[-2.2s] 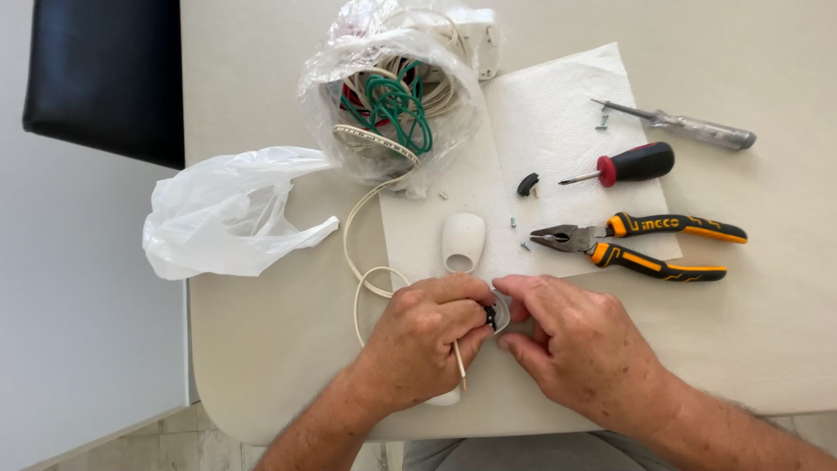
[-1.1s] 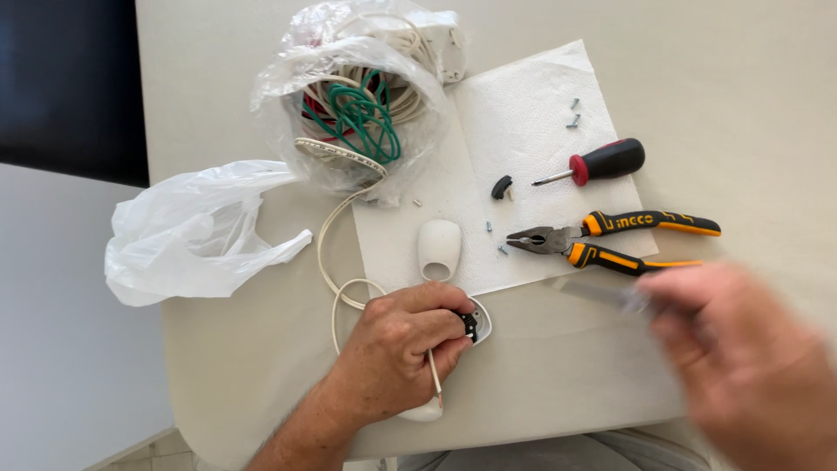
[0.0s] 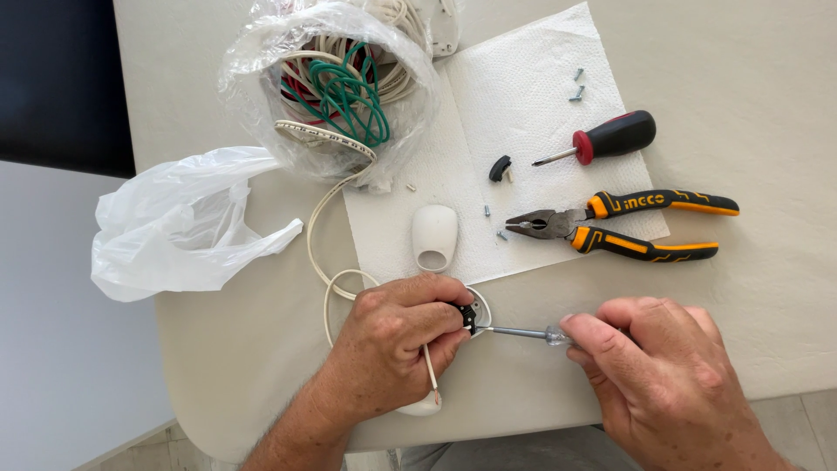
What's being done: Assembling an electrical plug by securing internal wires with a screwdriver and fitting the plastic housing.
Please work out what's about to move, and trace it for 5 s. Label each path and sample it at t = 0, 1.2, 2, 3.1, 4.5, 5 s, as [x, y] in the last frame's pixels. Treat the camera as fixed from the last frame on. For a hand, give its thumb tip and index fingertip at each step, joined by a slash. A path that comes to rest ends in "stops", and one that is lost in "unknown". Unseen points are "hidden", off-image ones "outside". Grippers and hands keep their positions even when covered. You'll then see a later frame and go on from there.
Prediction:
clear-handled tester screwdriver: [558, 336] [558, 336] [559, 344] [552, 336] [542, 338] [538, 334]
right hand: [585, 342]/[570, 328] [566, 351]/[578, 329] [545, 360]/[569, 338] [545, 343]/[576, 339] [549, 337]/[550, 330] [549, 332]/[554, 332]

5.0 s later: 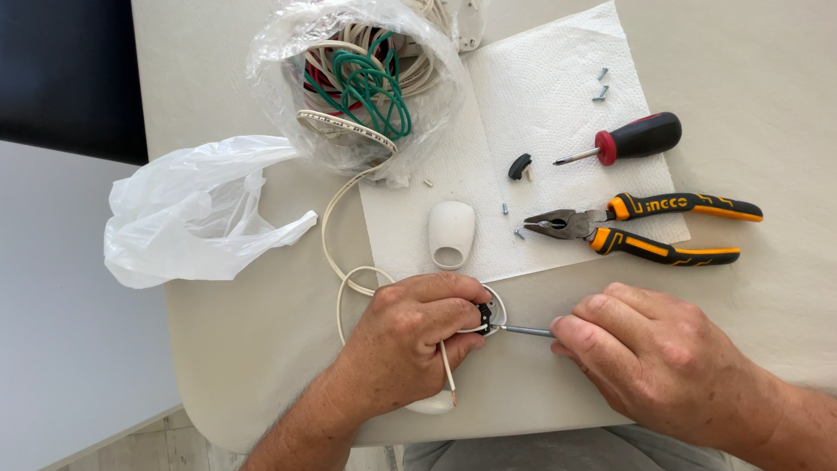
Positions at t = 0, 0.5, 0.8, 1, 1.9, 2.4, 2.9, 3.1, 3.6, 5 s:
right hand: [565, 332]/[570, 333] [566, 321]/[565, 324] [557, 325]/[567, 325] [555, 335]/[567, 326] [571, 337]/[565, 318] [573, 336]/[570, 321] [579, 337]/[570, 323] [562, 341]/[592, 345] [571, 330]/[574, 331] [559, 342]/[579, 336]

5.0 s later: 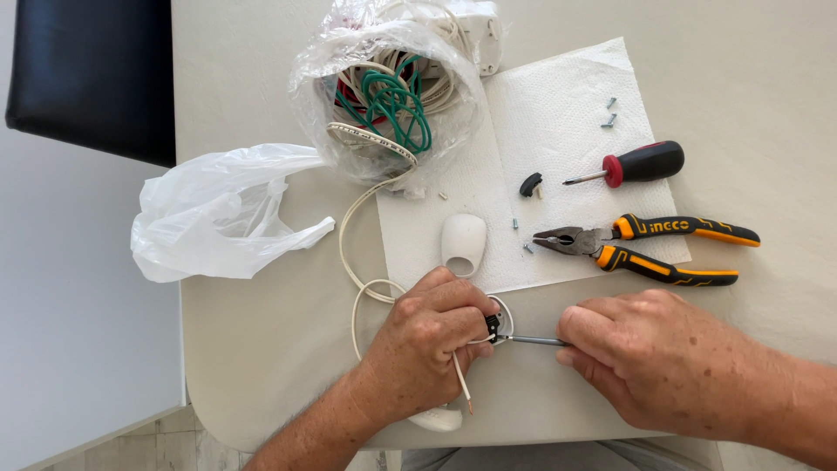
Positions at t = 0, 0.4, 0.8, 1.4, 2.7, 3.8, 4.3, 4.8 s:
clear-handled tester screwdriver: [566, 343] [566, 341] [560, 342] [558, 341] [595, 338] stops
white plug body with black terminal block: [494, 322] [494, 322] [493, 324] [494, 325] [496, 347] stops
left hand: [486, 334]/[468, 349] [485, 334]/[467, 347] [484, 336]/[465, 348] [485, 337]/[467, 349] [478, 357]/[502, 327] [476, 337]/[509, 323] [475, 335]/[508, 326] [479, 346]/[506, 327]
right hand: [564, 354]/[584, 349] [558, 350]/[586, 352] [556, 346]/[591, 356] [558, 344]/[592, 359] [590, 347]/[588, 327] [582, 357]/[585, 336] [582, 346]/[599, 337] [580, 358]/[589, 328]

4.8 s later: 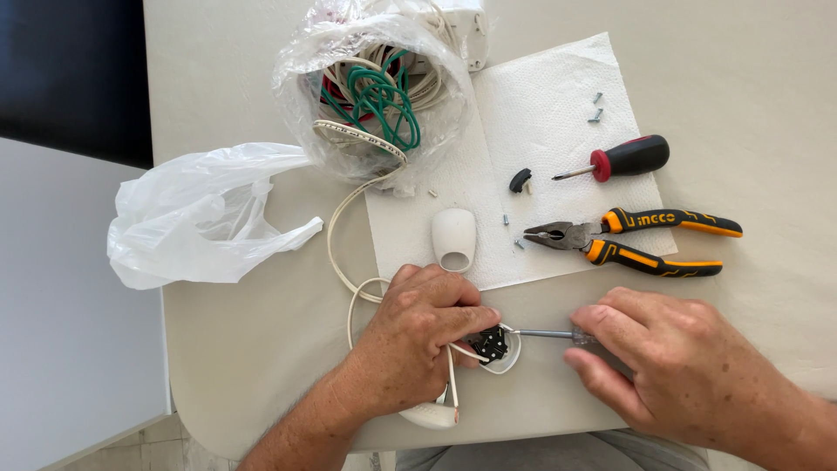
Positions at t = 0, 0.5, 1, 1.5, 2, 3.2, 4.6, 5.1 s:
clear-handled tester screwdriver: [583, 336] [585, 339] [581, 340] [575, 339] [571, 337] [504, 396] stops
short white electrical cord: [360, 287] [360, 287] [357, 288] [357, 291] [356, 290] [355, 298] [352, 293] [345, 300]
left hand: [471, 345]/[498, 326] [468, 348]/[497, 327] [473, 350]/[494, 327] [475, 353]/[495, 325] [476, 357]/[492, 325] [461, 357]/[487, 344] [458, 312]/[465, 321] [442, 305]/[466, 292]
right hand: [571, 354]/[579, 324] [570, 349]/[581, 324] [581, 337]/[590, 333] [585, 337]/[586, 326] [594, 343]/[584, 325] [526, 368]/[518, 361] [526, 356]/[509, 356] [530, 344]/[509, 354]

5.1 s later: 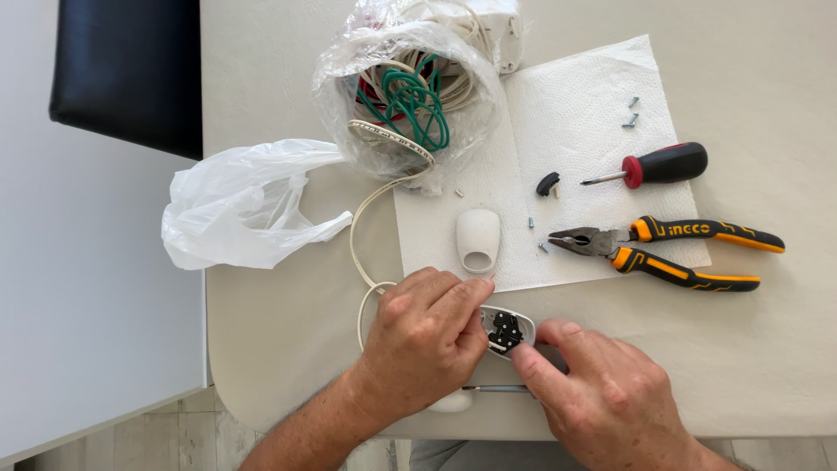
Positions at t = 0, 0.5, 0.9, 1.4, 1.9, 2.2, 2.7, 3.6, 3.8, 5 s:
white plug body with black terminal block: [505, 331] [511, 332] [518, 335] [519, 335] [532, 337] hidden hidden hidden hidden [542, 344]
short white electrical cord: [370, 290] [369, 290] [374, 280] [369, 281] [369, 281] [371, 279] [375, 272] [378, 262] [379, 255] [397, 235]
left hand: [463, 302]/[487, 289] [470, 302]/[492, 290] [483, 317]/[486, 327] [482, 309]/[484, 330] [490, 312]/[491, 332] [493, 315]/[493, 335] [499, 316]/[496, 333] stops
right hand: [549, 346]/[527, 354] [547, 345]/[527, 353] [568, 351]/[520, 343] [555, 344]/[518, 347] stops

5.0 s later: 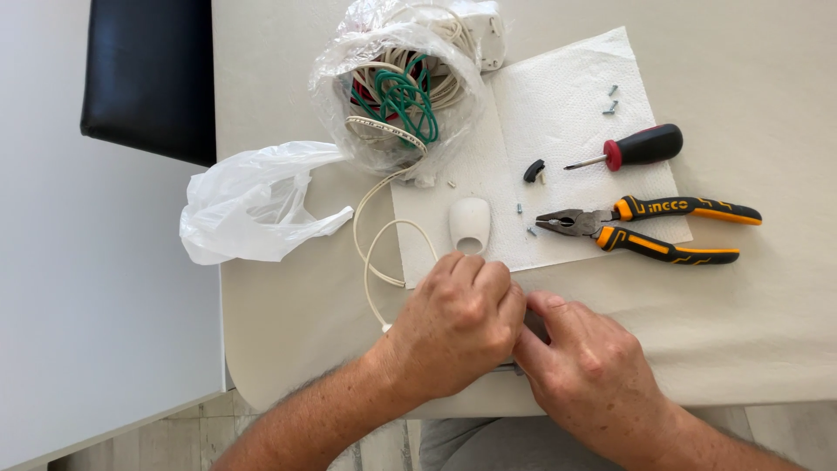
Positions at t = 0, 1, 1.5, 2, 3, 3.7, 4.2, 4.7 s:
clear-handled tester screwdriver: [514, 368] [608, 319] [586, 305] [583, 307] [582, 314] stops
white plug body with black terminal block: [530, 321] [512, 311] [511, 310] [511, 312] [507, 314] stops
short white electrical cord: [391, 222] [417, 210] [424, 201] [420, 200] [411, 204] stops
left hand: [489, 293]/[492, 314] [452, 306]/[474, 327] [465, 290]/[489, 310] [458, 296]/[485, 312] [465, 291]/[478, 316] [460, 297]/[473, 318] [465, 296]/[477, 319] [501, 336]/[481, 316]
right hand: [544, 326]/[522, 328] [613, 323]/[625, 322] [594, 302]/[594, 297] [593, 306]/[590, 301] [579, 315]/[598, 315] [576, 319]/[591, 311] [566, 317]/[588, 324] [567, 320]/[604, 326]

